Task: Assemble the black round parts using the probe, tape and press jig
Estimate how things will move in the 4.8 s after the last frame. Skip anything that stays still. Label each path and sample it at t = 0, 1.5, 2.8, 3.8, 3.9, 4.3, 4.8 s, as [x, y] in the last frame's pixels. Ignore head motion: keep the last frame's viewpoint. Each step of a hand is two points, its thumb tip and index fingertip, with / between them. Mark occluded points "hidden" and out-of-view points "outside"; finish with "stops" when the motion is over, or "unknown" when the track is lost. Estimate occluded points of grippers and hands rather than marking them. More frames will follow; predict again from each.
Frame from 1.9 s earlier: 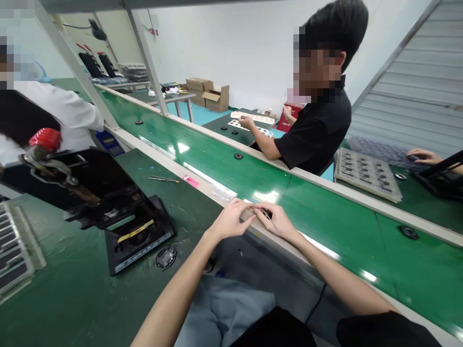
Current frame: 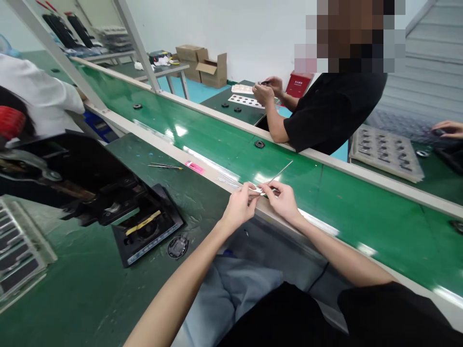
thin silvery probe strip: [273, 178] [232, 201] [159, 198] [174, 189] [186, 196] [206, 212] [198, 217]
black round part: [178, 247] hidden [171, 260] [175, 259] [176, 259] [177, 257] [181, 258]
left hand: [255, 199]/[256, 192] [174, 261]/[183, 251] [183, 262]/[177, 250] [186, 264]/[176, 248] [187, 264]/[175, 248] [185, 264]/[177, 245] [197, 261]/[178, 245]
right hand: [258, 185]/[260, 195] [205, 216]/[207, 215] [144, 224]/[148, 227] [151, 217]/[161, 218] [166, 222]/[175, 221] [188, 236]/[193, 238] [179, 243]/[186, 245]

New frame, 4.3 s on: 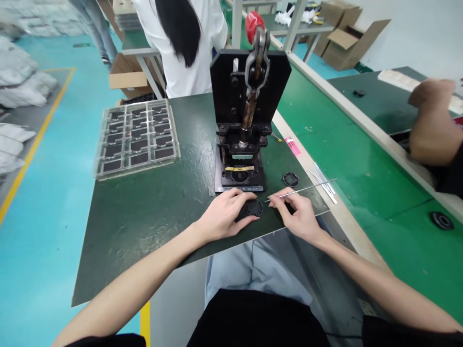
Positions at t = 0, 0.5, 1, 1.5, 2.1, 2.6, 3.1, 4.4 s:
thin silvery probe strip: [302, 190] [293, 189] [285, 190] [281, 192] [298, 184] [276, 199] [272, 199] [271, 191]
left hand: [256, 217]/[255, 198] [264, 223]/[257, 199] stops
right hand: [272, 198]/[270, 203] [264, 198]/[263, 204] [260, 199]/[259, 205] [257, 200]/[258, 207] [266, 192]/[264, 199] [294, 193]/[282, 180] [284, 199]/[266, 190] [268, 195]/[267, 201]

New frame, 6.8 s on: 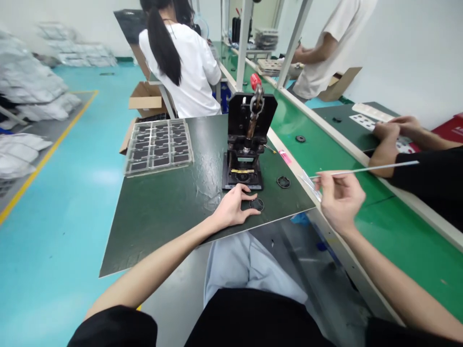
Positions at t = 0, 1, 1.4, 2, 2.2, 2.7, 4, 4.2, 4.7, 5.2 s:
thin silvery probe strip: [364, 170] [368, 220] [368, 215] [364, 213] [356, 217] [354, 217] [351, 204] stops
black round part: [256, 204] [239, 172] [245, 171] [249, 173] [249, 173] [249, 173] [249, 173] [252, 173] [255, 175] [335, 228]
red-handled press jig lever: [255, 82] [255, 82] [255, 82] [255, 82] [255, 82] [260, 114] [255, 83] stops
left hand: [259, 216]/[251, 197] [240, 178]/[231, 165] [245, 178]/[239, 167] [225, 118]/[217, 119] [242, 72]/[240, 97] [275, 119]/[276, 117] [239, 174]/[228, 175] [243, 171]/[226, 172] [242, 177]/[230, 184] [309, 243]/[297, 241]
right hand: [322, 177]/[317, 181] [341, 217]/[334, 219] [340, 215]/[333, 219] [338, 215]/[332, 219] [338, 216]/[331, 217] [339, 217]/[331, 220] [336, 213]/[331, 211] [338, 212]/[335, 205] [349, 214]/[363, 204] [320, 239]/[311, 243]

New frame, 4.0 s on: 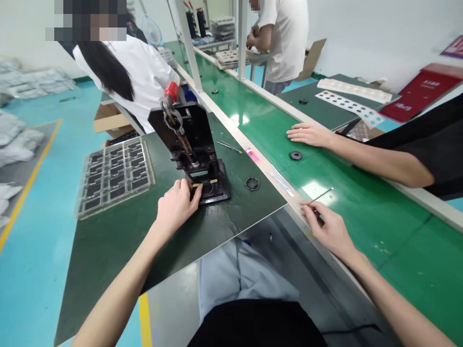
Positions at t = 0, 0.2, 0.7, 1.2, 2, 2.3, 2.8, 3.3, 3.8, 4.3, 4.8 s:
thin silvery probe strip: [318, 198] [318, 197] [318, 199] [317, 199] [317, 199] [317, 199] [320, 198] [327, 197] [215, 171] stops
black round part: [205, 188] [208, 188] [208, 192] [280, 250] [293, 150] [277, 164] stops
black round part: [252, 183] [252, 183] [252, 183] [252, 183] [248, 197] [245, 203] [244, 205] [228, 220] [215, 223] stops
left hand: [200, 190]/[191, 192] [204, 185]/[189, 189] [202, 193]/[193, 203] [277, 253]/[267, 252] [256, 203]/[252, 188] [255, 211]/[249, 195] [252, 213]/[245, 199] [237, 228]/[229, 211] [223, 237]/[222, 210] [223, 237]/[220, 213] [220, 233]/[218, 213]
right hand: [305, 209]/[301, 207] [306, 209]/[304, 201] [317, 209]/[328, 196] [284, 251]/[280, 252] [298, 146]/[300, 145] [323, 193]/[321, 191] [306, 210]/[305, 209] [306, 204]/[307, 208] [202, 184]/[209, 185] stops

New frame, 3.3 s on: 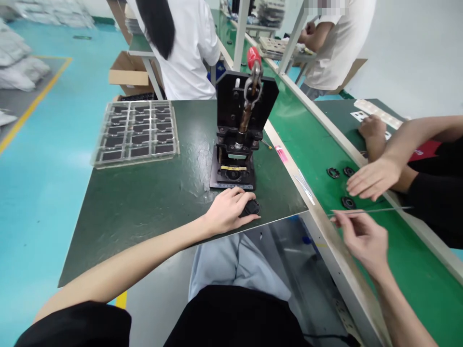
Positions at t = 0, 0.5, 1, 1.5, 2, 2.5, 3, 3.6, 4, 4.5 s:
thin silvery probe strip: [370, 210] [258, 154] [251, 155] [251, 154] [246, 154] [246, 154] [246, 154] [246, 154] [246, 154] [254, 154]
black round part: [250, 207] [238, 206] [238, 207] [238, 207] [240, 203] [244, 201] [245, 200] [244, 202] [242, 202] [237, 206]
black round part: [348, 202] [348, 202] [348, 202] [348, 202] [348, 202] [290, 171] [299, 170] [285, 182] [268, 178] [268, 178]
left hand: [259, 217]/[253, 198] [245, 222]/[248, 196] [242, 222]/[244, 198] [241, 217]/[242, 198] [242, 210]/[242, 194] [244, 209]/[244, 192] [244, 209]/[244, 191] [244, 210]/[243, 192] [241, 211]/[242, 193] [242, 217]/[242, 200]
right hand: [338, 212]/[335, 216] [239, 164]/[241, 167] [235, 164]/[237, 171] [233, 163]/[237, 170] [277, 172]/[274, 167] [287, 180]/[284, 173] [306, 166]/[300, 165] [288, 171]/[281, 175] [275, 161]/[268, 163] [236, 162]/[240, 167]

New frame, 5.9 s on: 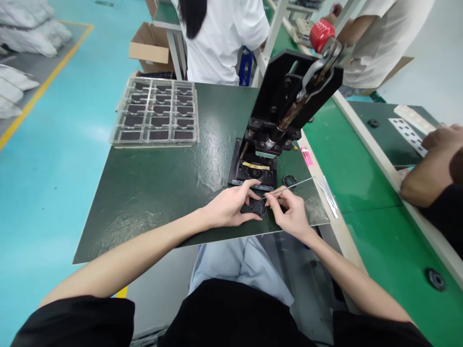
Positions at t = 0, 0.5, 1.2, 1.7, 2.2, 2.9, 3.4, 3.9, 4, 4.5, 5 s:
thin silvery probe strip: [289, 187] [285, 191] [272, 199] [283, 192] [319, 185] [326, 200] [310, 201] [287, 194] [287, 194] [281, 194] [361, 195]
left hand: [260, 222]/[261, 187] [260, 221]/[261, 187] [258, 218]/[259, 188] [260, 221]/[259, 189] [262, 222]/[256, 193] stops
right hand: [266, 198]/[268, 204] [264, 198]/[266, 205] [258, 203]/[260, 212] [262, 200]/[265, 207] [285, 189]/[282, 195] [316, 206]/[315, 199] [290, 205]/[285, 209] [269, 201]/[266, 206] [270, 200]/[267, 206] [268, 199]/[266, 207] [319, 192]/[309, 193]

